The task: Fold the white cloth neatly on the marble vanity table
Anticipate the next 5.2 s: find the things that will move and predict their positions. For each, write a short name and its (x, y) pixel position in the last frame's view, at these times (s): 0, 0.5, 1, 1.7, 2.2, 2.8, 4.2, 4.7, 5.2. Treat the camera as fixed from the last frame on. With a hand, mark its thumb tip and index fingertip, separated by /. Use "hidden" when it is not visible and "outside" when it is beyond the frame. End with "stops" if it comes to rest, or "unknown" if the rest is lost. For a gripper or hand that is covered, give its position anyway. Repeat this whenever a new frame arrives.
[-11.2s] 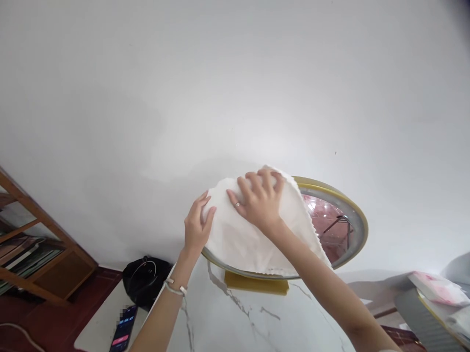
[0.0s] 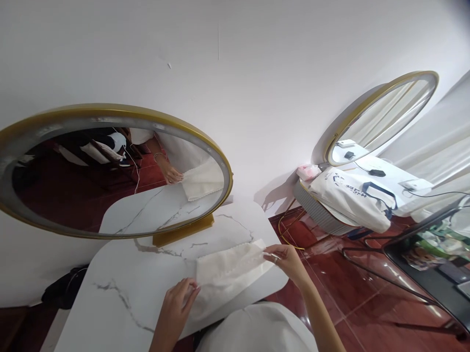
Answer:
white cloth with scalloped edges: (228, 274) (226, 279) (231, 240) (256, 279) (247, 259) (245, 256) (237, 244) (238, 240) (246, 258)
left hand: (200, 288)/(197, 292) (186, 298)/(184, 305) (165, 254)/(165, 253) (184, 277)/(195, 273) (211, 237)/(214, 228) (224, 233)/(219, 222) (219, 213)/(217, 213) (222, 209)/(218, 211) (235, 236)/(233, 223)
right hand: (263, 256)/(263, 254) (263, 250)/(263, 249) (289, 204)/(293, 201) (313, 231)/(320, 219) (257, 211)/(260, 207) (257, 228)/(256, 214) (236, 210)/(236, 202) (235, 207)/(236, 200) (241, 237)/(239, 222)

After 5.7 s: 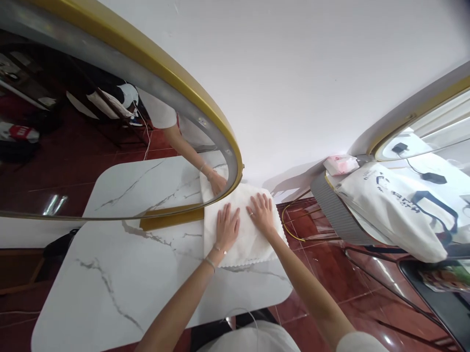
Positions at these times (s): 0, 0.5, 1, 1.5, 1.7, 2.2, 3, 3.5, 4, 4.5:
white cloth with scalloped edges: (242, 227) (242, 250) (250, 242) (242, 259) (239, 262) (181, 276) (173, 275) (189, 272) (142, 280) (122, 274)
left hand: (237, 220)/(239, 207) (242, 259)/(240, 240) (244, 253)/(242, 234) (226, 236)/(228, 221) (221, 231)/(218, 215) (164, 245)/(161, 229) (176, 239)/(176, 223) (201, 245)/(202, 227) (156, 251)/(158, 234) (122, 243)/(120, 227)
right hand: (248, 207)/(251, 196) (252, 242)/(255, 224) (259, 247)/(263, 230) (251, 265)/(254, 246) (248, 266)/(251, 248) (192, 282)/(192, 262) (189, 253)/(189, 236) (186, 294)/(188, 272) (149, 295)/(152, 273) (131, 248)/(137, 229)

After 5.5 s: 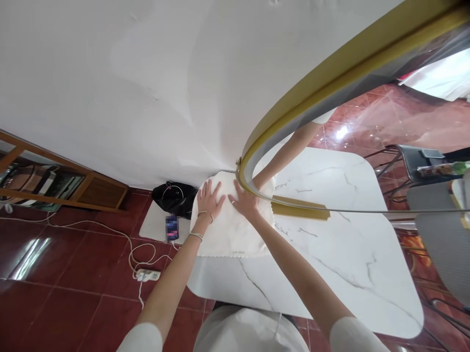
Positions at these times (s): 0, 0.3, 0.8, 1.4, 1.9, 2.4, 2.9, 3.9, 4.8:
white cloth with scalloped edges: (231, 217) (226, 233) (262, 265) (237, 268) (277, 269) (269, 261) (376, 317) outside outside
left hand: (226, 197)/(221, 184) (206, 219)/(211, 208) (248, 260)/(250, 241) (221, 261)/(223, 246) (261, 255)/(265, 239) (259, 226)/(265, 219) unknown
right hand: (231, 197)/(238, 184) (223, 213)/(219, 208) (254, 277)/(257, 256) (228, 300)/(228, 268) (272, 297)/(271, 270) (280, 276)/(283, 252) (311, 268)/(343, 248) unknown

